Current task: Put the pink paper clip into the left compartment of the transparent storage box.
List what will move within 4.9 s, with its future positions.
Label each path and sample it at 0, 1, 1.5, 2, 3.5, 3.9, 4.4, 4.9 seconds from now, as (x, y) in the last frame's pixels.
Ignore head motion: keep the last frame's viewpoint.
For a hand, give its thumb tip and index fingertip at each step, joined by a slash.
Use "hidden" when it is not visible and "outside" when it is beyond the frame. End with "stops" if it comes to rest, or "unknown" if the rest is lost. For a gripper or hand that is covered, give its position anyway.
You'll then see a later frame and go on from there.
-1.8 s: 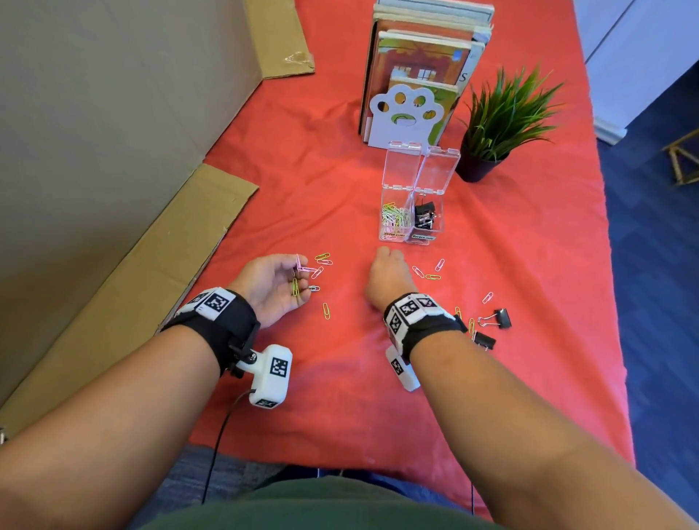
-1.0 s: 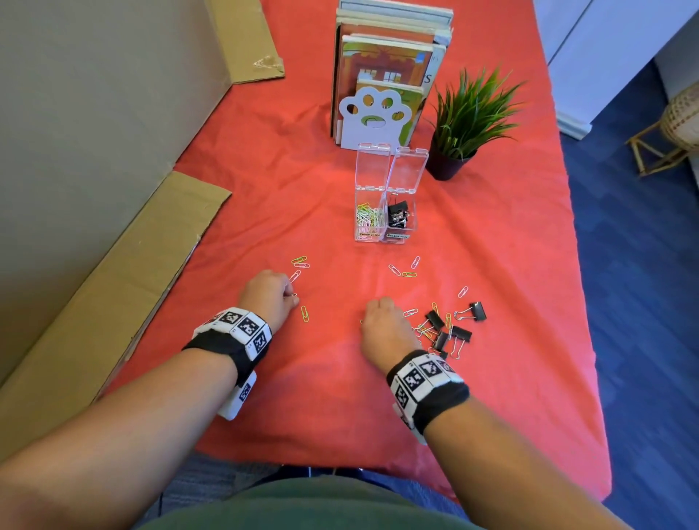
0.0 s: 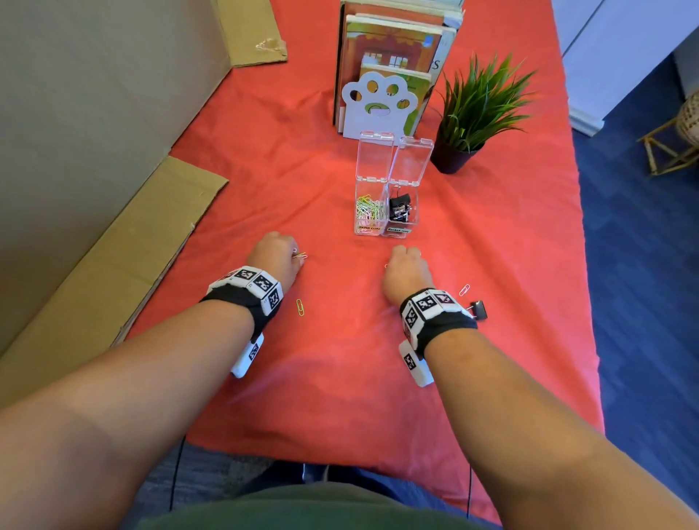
pink paper clip: (296, 266) (296, 266) (296, 266) (296, 266) (296, 266) (314, 290) (317, 289) hidden
left hand: (303, 256)/(295, 251) (353, 188)/(352, 185) (268, 281)/(274, 274) (273, 287)/(279, 281) (298, 280)/(295, 277) (296, 287)/(299, 284) (307, 274)/(306, 275) (297, 284)/(307, 290)
right hand: (397, 265)/(399, 257) (403, 277)/(401, 270) (385, 191)/(382, 195) (395, 279)/(389, 268) (417, 300)/(411, 301) (413, 313)/(408, 303) (412, 288)/(406, 291) (398, 291)/(390, 299)

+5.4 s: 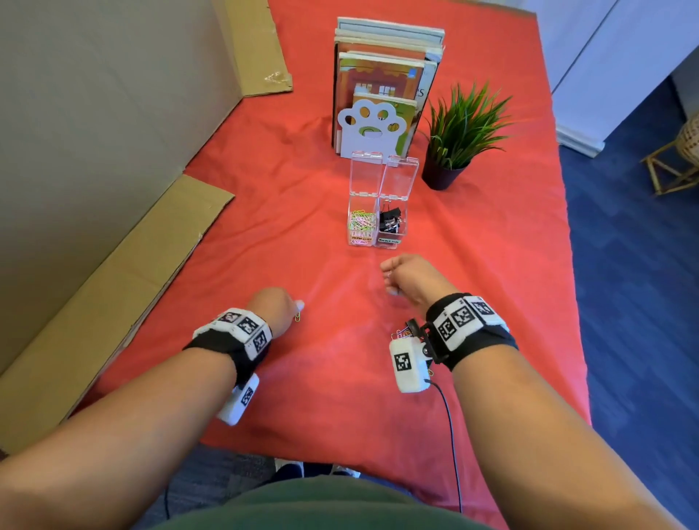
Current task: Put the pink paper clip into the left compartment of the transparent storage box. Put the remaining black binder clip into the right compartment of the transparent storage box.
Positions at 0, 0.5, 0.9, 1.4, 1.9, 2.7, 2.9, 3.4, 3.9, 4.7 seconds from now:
black binder clip: hidden hidden hidden (462, 315) (443, 319) (425, 336) hidden hidden hidden hidden
black binder clip: hidden hidden (452, 336) (452, 336) (452, 336) (452, 336) (401, 341) (399, 343) (399, 342) hidden
black binder clip: hidden hidden (413, 328) (413, 328) (413, 328) (413, 328) (373, 325) (368, 293) (360, 263) (347, 213)
left hand: (299, 300)/(286, 310) (294, 313)/(291, 308) (336, 272)/(336, 286) (360, 214)/(367, 206) (417, 360)/(419, 327) (359, 303)/(372, 311) (381, 337)/(383, 312) (370, 294)/(367, 292) (381, 202)/(379, 214) (362, 217)/(361, 214)
right hand: (397, 278)/(382, 270) (396, 220)/(381, 206) (430, 291)/(419, 282) (476, 312)/(462, 297) (440, 328)/(442, 311) (422, 329)/(413, 323) (402, 334)/(403, 334) (401, 338)/(402, 322) (416, 349)/(403, 325) (408, 224)/(409, 218)

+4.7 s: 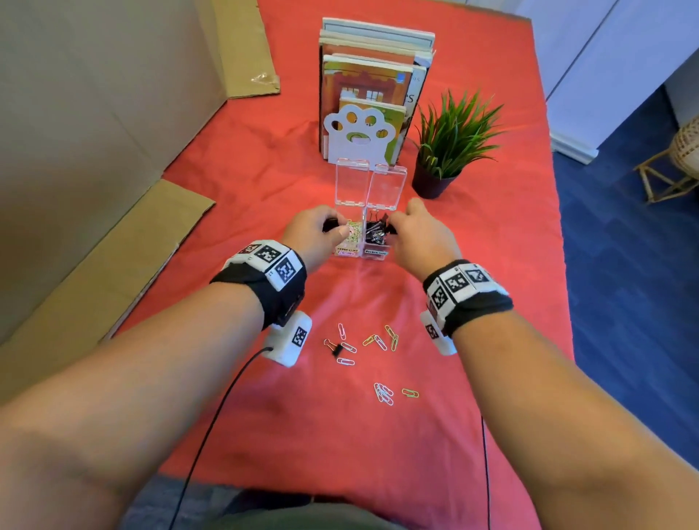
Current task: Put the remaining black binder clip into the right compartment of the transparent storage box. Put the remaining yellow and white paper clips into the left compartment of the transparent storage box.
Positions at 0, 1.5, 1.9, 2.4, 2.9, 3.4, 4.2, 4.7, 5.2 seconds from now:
cluster of white paper clips: (383, 393) (383, 393) (383, 393) (383, 393) (383, 393) (383, 393) (399, 385) hidden hidden
left hand: (345, 229)/(345, 225) (379, 226)/(371, 229) (345, 257)/(344, 252) (286, 337)/(281, 327) (295, 318)/(299, 319) (327, 332)/(334, 330) (355, 364)/(353, 358) (347, 353)/(346, 350) (347, 338)/(347, 334)
right hand: (395, 236)/(396, 230) (389, 251)/(386, 244) (376, 277)/(372, 279) (342, 349)/(333, 343) (365, 284)/(369, 287) (408, 296)/(405, 305) (405, 380)/(399, 383) (417, 389)/(413, 390) (408, 373)/(397, 367)

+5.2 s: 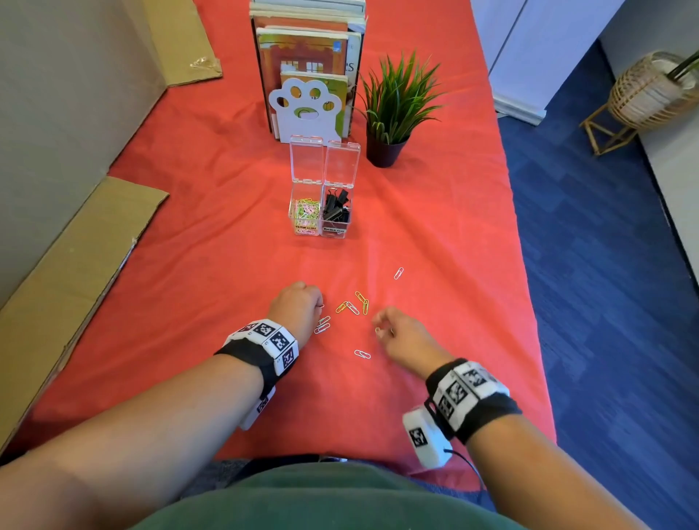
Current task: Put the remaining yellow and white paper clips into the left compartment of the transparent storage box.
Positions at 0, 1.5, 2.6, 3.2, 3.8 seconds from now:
pair of yellow paper clips: (363, 303) (413, 292) hidden hidden hidden
bunch of white paper clips: (322, 325) (324, 307) hidden hidden hidden
left hand: (319, 307)/(319, 304) (332, 289)/(341, 296) (368, 351)/(356, 347) (335, 348)/(322, 352) (294, 189)/(298, 191)
right hand: (381, 330)/(370, 328) (399, 274)/(391, 280) (420, 301)/(408, 296) (361, 234)/(343, 229) (359, 230)/(343, 221)

